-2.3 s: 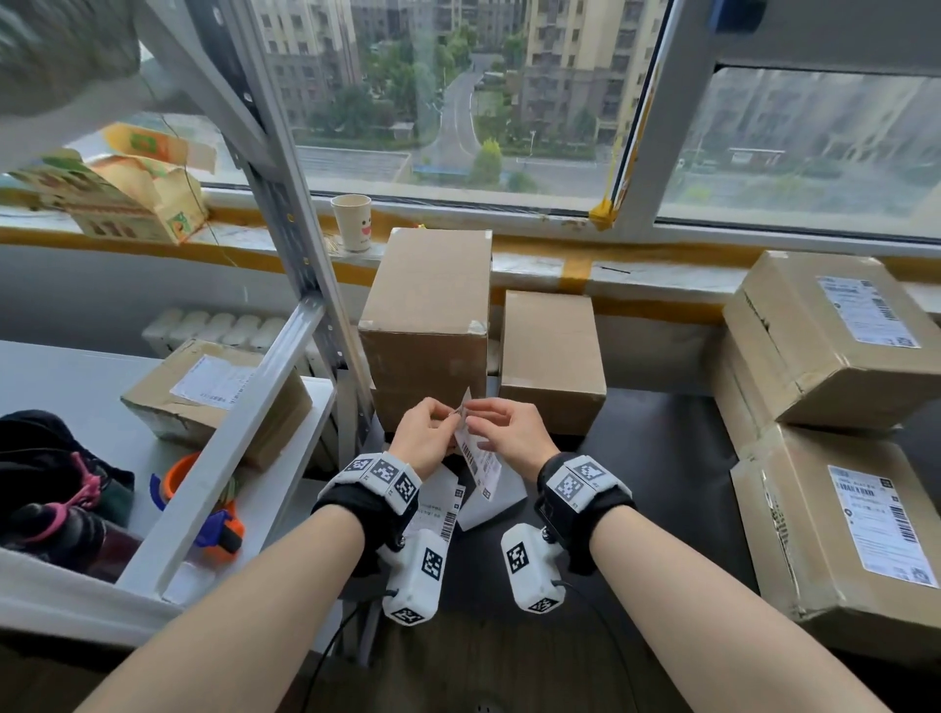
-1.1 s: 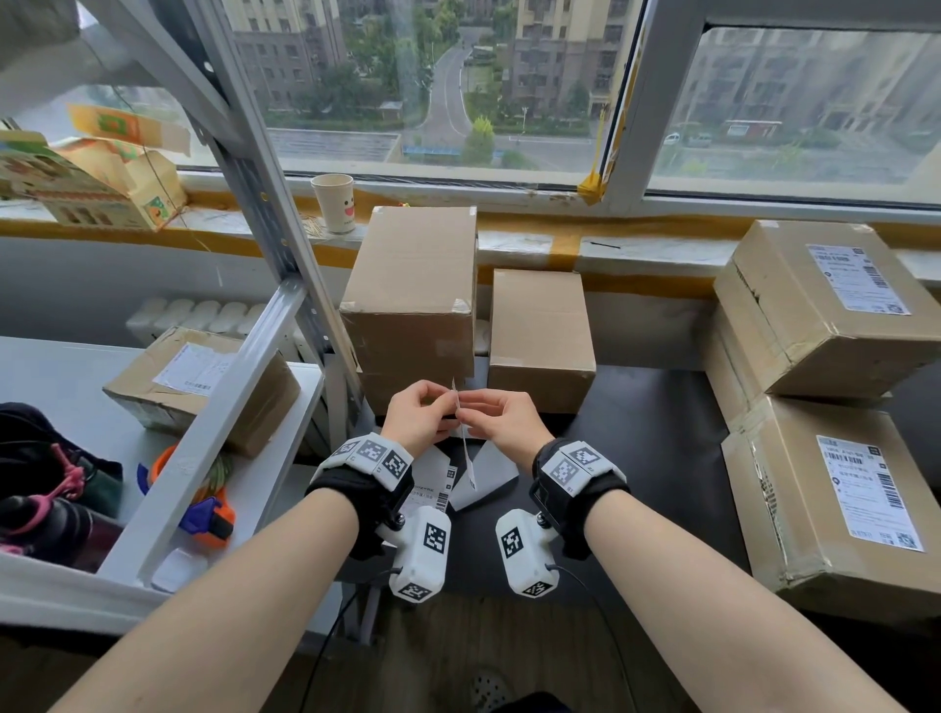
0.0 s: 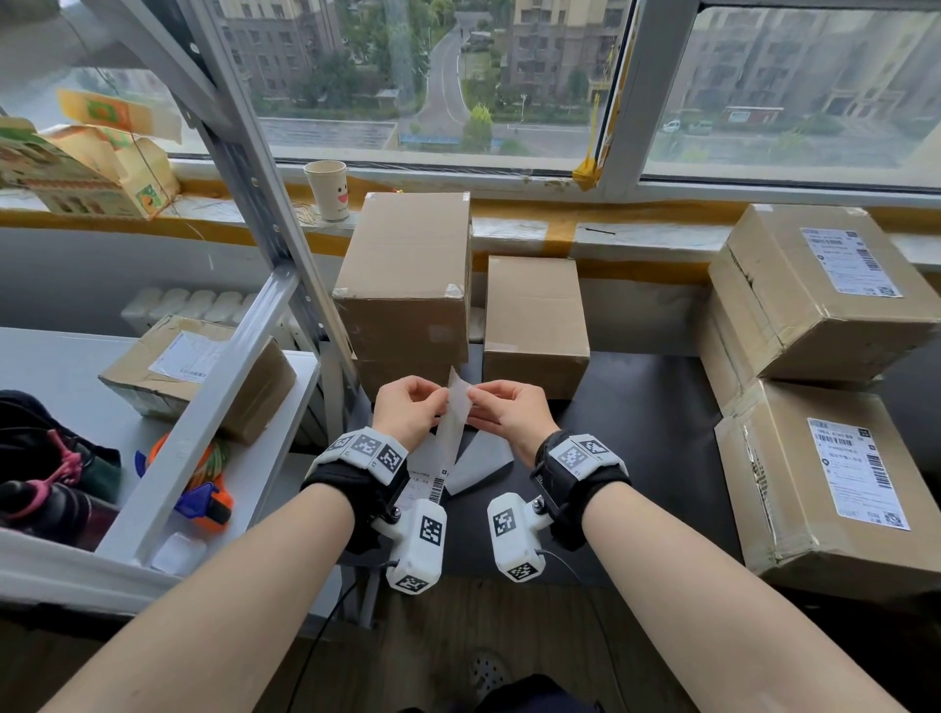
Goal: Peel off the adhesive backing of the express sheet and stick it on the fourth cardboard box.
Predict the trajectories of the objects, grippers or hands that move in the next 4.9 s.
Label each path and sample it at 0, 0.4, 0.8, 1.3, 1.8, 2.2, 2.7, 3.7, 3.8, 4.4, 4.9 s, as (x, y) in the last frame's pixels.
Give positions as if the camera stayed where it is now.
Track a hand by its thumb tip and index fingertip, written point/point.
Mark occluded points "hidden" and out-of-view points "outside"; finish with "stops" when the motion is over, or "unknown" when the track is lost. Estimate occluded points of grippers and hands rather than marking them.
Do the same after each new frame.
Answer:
white printed shipping label: (456, 418) (460, 429) (498, 413) (541, 390) (533, 385) (486, 389) (508, 387) (553, 303) (548, 297) (538, 299) (536, 301)
translucent white backing paper: (450, 420) (448, 437) (429, 427) (433, 425) (443, 419) (447, 441) (447, 441) hidden hidden hidden hidden
left hand: (446, 391)/(446, 396) (431, 425)/(429, 416) (397, 445)/(398, 441) (406, 442)/(404, 439) (424, 413)/(427, 415) (455, 365)/(461, 392) (480, 397)/(477, 401) (534, 318)/(528, 313) (529, 315)/(523, 308) (516, 314)/(499, 301) (510, 314)/(503, 302)
right hand: (468, 391)/(465, 393) (480, 410)/(476, 414) (539, 401)/(534, 402) (582, 379)/(578, 381) (544, 370)/(542, 376) (512, 401)/(511, 397) (536, 445)/(541, 418) (574, 313)/(576, 319) (566, 305)/(572, 312) (557, 304)/(558, 312) (554, 305)/(557, 313)

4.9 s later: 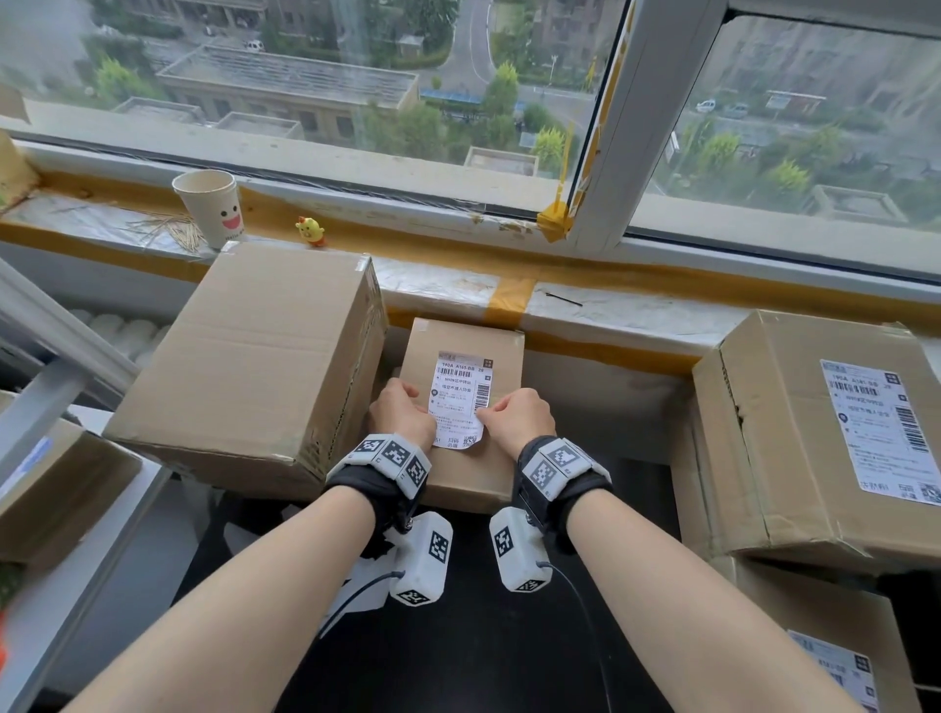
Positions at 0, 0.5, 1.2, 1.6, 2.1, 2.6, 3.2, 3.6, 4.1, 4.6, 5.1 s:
small brown cardboard box: (462, 413) (462, 413) (501, 436) (500, 434) (501, 430) (501, 430) (501, 430) (501, 430) (500, 432) (508, 447) (527, 549)
white printed shipping label: (459, 400) (460, 401) (504, 425) (503, 421) (503, 419) (503, 419) (503, 419) (503, 419) (504, 422) (508, 443) (524, 566)
left hand: (422, 414)/(416, 394) (444, 419)/(412, 392) (472, 462)/(446, 408) (478, 462)/(434, 407) (490, 458)/(499, 416) (490, 469)/(492, 364) (492, 465)/(489, 374) (493, 453)/(489, 396) (480, 450)/(429, 395) (474, 453)/(445, 424) (460, 576)/(435, 518)
right hand: (482, 409)/(486, 415) (479, 412)/(527, 401) (529, 474)/(555, 443) (493, 461)/(556, 446) (509, 465)/(508, 417) (519, 405)/(522, 370) (526, 414)/(527, 378) (505, 457)/(500, 419) (512, 464)/(565, 422) (545, 487)/(565, 439) (587, 624)/(613, 569)

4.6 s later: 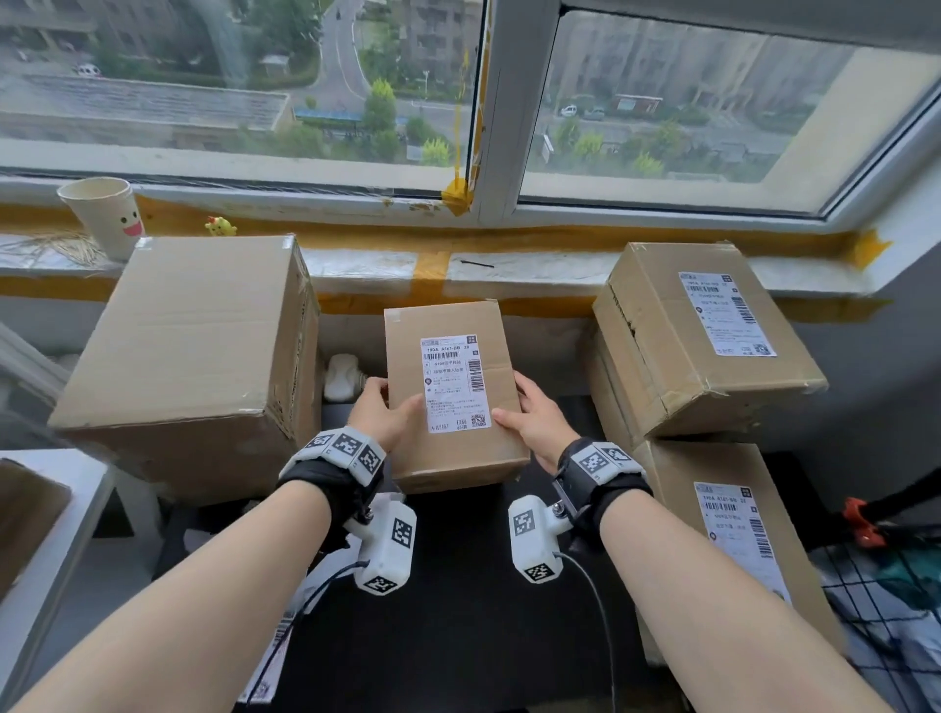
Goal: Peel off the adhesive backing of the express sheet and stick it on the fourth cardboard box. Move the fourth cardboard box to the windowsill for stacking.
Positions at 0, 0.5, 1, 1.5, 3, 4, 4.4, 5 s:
small brown cardboard box: (454, 394) (491, 448) (638, 516) (737, 517) (706, 510) stops
brown cardboard box with taped corners: (194, 360) (194, 360) (194, 360) (194, 360) (194, 360) (228, 340) (384, 323) (477, 427)
white printed shipping label: (454, 384) (486, 465) (671, 580) (856, 572) (835, 527) stops
left hand: (426, 397)/(394, 382) (435, 478)/(403, 445) (550, 579)/(554, 522) (746, 590)/(718, 525) (291, 483)/(291, 468) (107, 389)/(117, 392) (284, 389)/(288, 349) (416, 483)/(416, 445)
right hand: (492, 414)/(502, 374) (545, 493)/(557, 450) (784, 653)/(770, 572) outside/(918, 561) (458, 458)/(462, 450) (247, 373)/(277, 316) (428, 380)/(449, 318) (524, 470)/(536, 422)

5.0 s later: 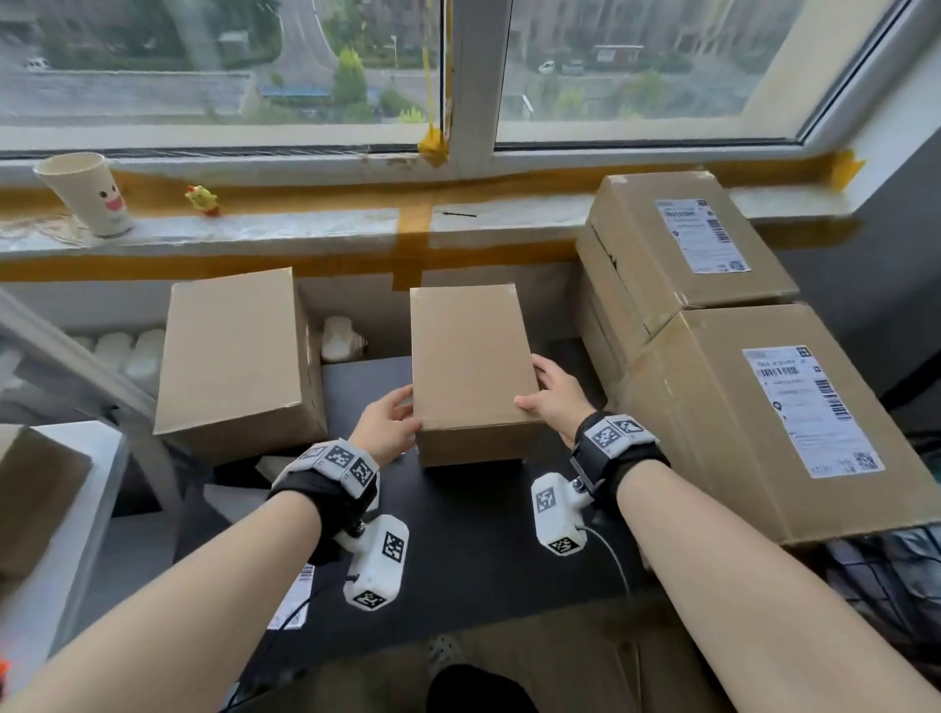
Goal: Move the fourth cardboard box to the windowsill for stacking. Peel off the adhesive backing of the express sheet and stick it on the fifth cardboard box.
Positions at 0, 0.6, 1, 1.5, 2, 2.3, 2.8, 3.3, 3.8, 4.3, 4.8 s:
white printed shipping label: (293, 598) (293, 598) (293, 598) (293, 598) (276, 575) (275, 578) (268, 581) (271, 490) (292, 454) (288, 464) (293, 456)
left hand: (418, 422)/(415, 389) (389, 435)/(391, 423) (283, 555)/(293, 533) (205, 681)/(222, 649) (223, 660)/(230, 602) (216, 651)/(210, 600) (244, 603)/(266, 570) (254, 502)/(282, 475) (267, 444)/(274, 440) (264, 428)/(266, 439) (276, 425)/(268, 436)
right hand: (518, 403)/(527, 359) (512, 404)/(512, 386) (389, 514)/(393, 492) (287, 635)/(290, 601) (286, 611)/(286, 582) (301, 616)/(297, 607) (282, 554)/(288, 548) (260, 476)/(265, 467) (273, 454)/(274, 434) (266, 446)/(265, 436) (280, 441)/(274, 427)

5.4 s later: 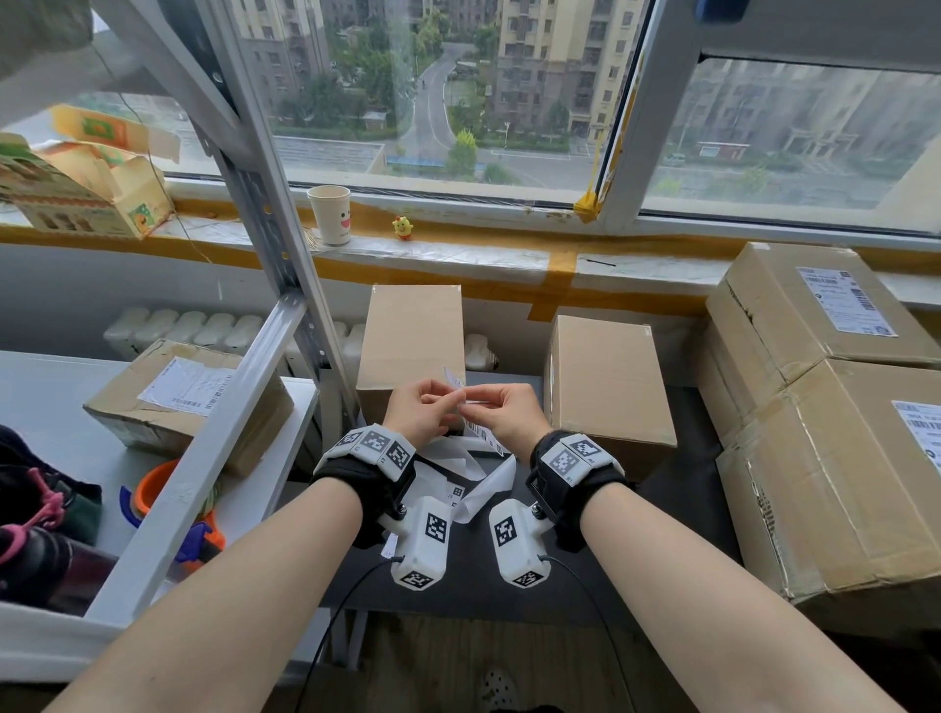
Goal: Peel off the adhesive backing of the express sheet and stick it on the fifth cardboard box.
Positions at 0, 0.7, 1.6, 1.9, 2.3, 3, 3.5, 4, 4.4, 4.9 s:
white printed shipping label: (469, 412) (478, 415) (533, 377) (496, 384) (532, 363) (634, 326) (620, 364) stops
translucent white backing paper: (463, 413) (455, 430) (438, 479) (450, 479) (450, 479) hidden hidden hidden hidden hidden
left hand: (464, 392)/(458, 398) (420, 441)/(425, 445) (403, 482)/(405, 497) (413, 464)/(406, 469) (478, 380)/(474, 384) (605, 346)/(603, 355) (592, 375)/(590, 385) (588, 379)/(584, 393) (589, 381)/(573, 383) (596, 366)/(593, 340)
right hand: (460, 405)/(456, 394) (505, 401)/(501, 407) (547, 379)/(541, 385) (526, 386)/(519, 392) (571, 357)/(563, 367) (659, 354)/(658, 359) (635, 379)/(639, 394) (635, 381)/(637, 396) (636, 382)/(642, 393) (605, 370)/(606, 347)

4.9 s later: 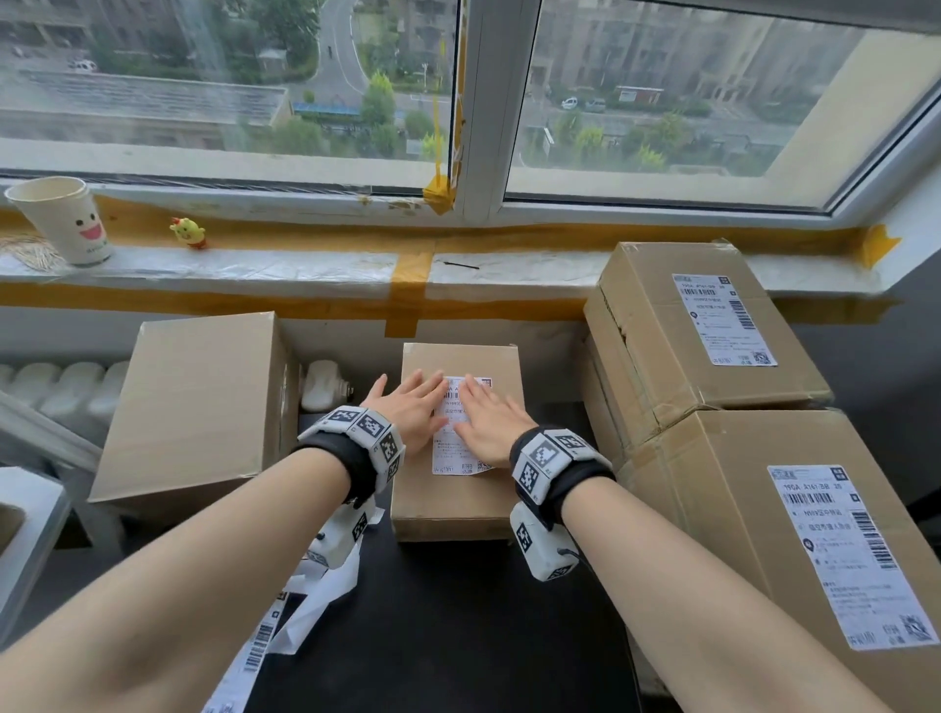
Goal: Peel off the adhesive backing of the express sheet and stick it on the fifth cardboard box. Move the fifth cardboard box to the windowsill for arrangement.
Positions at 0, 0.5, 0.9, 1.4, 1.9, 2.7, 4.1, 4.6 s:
brown cardboard box with taped corners: (459, 441) (459, 441) (459, 441) (459, 441) (459, 441) (459, 441) (554, 413) (546, 430)
white printed shipping label: (460, 426) (460, 426) (460, 426) (460, 426) (460, 426) (460, 426) (562, 394) (550, 410)
left hand: (444, 416)/(446, 376) (458, 463)/(446, 380) (449, 472)/(453, 419) (434, 516)/(445, 462) (447, 476)/(456, 424) (457, 433)/(453, 377) (493, 440)/(501, 404) (239, 461)/(257, 439)
right hand: (456, 420)/(463, 382) (473, 439)/(483, 393) (466, 494)/(480, 445) (456, 515)/(474, 464) (474, 480)/(485, 437) (485, 432)/(498, 389) (554, 456)/(573, 428) (382, 446)/(406, 435)

